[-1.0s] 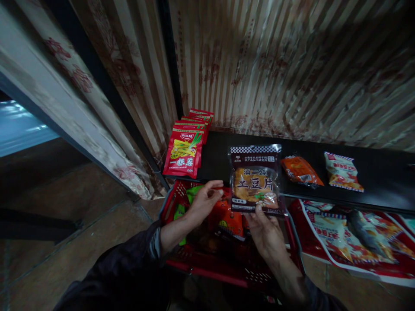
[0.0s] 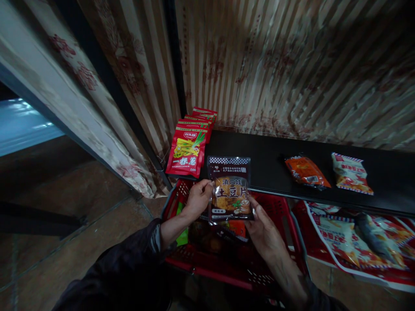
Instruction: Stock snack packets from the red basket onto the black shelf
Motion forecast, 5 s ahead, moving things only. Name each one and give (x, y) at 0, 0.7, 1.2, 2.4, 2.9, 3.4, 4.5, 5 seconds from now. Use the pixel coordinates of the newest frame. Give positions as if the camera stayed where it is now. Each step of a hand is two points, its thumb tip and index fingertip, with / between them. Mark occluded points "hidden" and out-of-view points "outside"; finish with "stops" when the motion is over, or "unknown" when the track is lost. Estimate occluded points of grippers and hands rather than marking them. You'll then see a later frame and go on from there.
brown potato slice packet: (230, 189) (236, 201) (238, 202) (238, 182) (245, 162) (237, 123) (227, 128) (227, 128)
left hand: (213, 184)/(213, 191) (220, 191)/(218, 199) (223, 191)/(220, 199) (220, 189)/(220, 192) (223, 177)/(228, 170) (220, 139)/(219, 132) (222, 138)/(220, 135) (224, 140)/(219, 136)
right hand: (256, 204)/(249, 197) (256, 204)/(253, 200) (258, 203)/(256, 201) (253, 207)/(250, 201) (257, 186)/(258, 183) (245, 138)/(247, 138) unknown

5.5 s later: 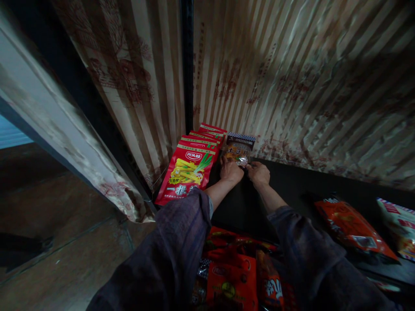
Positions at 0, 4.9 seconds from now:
left hand: (240, 167)/(230, 160) (190, 164)/(178, 155)
right hand: (247, 166)/(250, 164) (214, 154)/(212, 156)

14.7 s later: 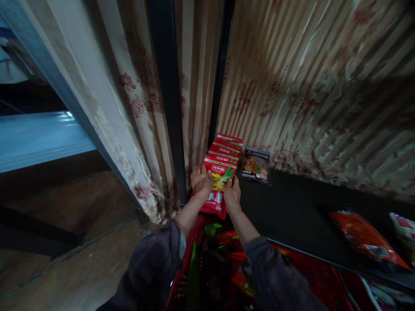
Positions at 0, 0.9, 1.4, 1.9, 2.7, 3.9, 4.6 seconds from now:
brown potato slice packet: hidden hidden hidden (223, 270) (259, 267) (267, 263) (268, 283)
left hand: (208, 172)/(204, 166) (208, 171)/(204, 164) (244, 247)/(252, 246) (216, 269)/(223, 253) (251, 245)/(249, 250) (256, 223)/(253, 229) (267, 236)/(265, 248)
right hand: (229, 178)/(230, 173) (232, 186)/(234, 180) (272, 248)/(264, 242) outside/(260, 283) (276, 281)/(268, 256) (289, 285)/(272, 264) (298, 263)/(289, 257)

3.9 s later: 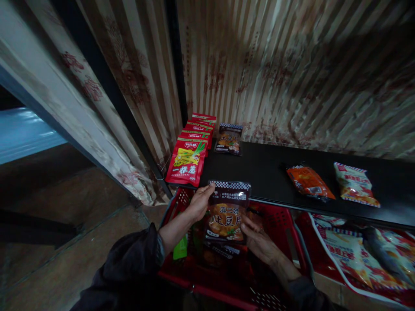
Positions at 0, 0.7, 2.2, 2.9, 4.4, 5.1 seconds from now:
brown potato slice packet: (227, 213) (228, 226) (231, 189) (236, 195) (238, 186) (240, 184)
left hand: (216, 183)/(218, 191) (224, 192)/(227, 202) (216, 188)/(213, 198) (219, 194)/(222, 201) (228, 215)/(223, 183) (226, 202)/(225, 188)
right hand: (242, 224)/(234, 215) (252, 209)/(249, 208) (254, 212)/(250, 208) (258, 209)/(256, 208) (254, 215)/(254, 214) (256, 215)/(256, 209)

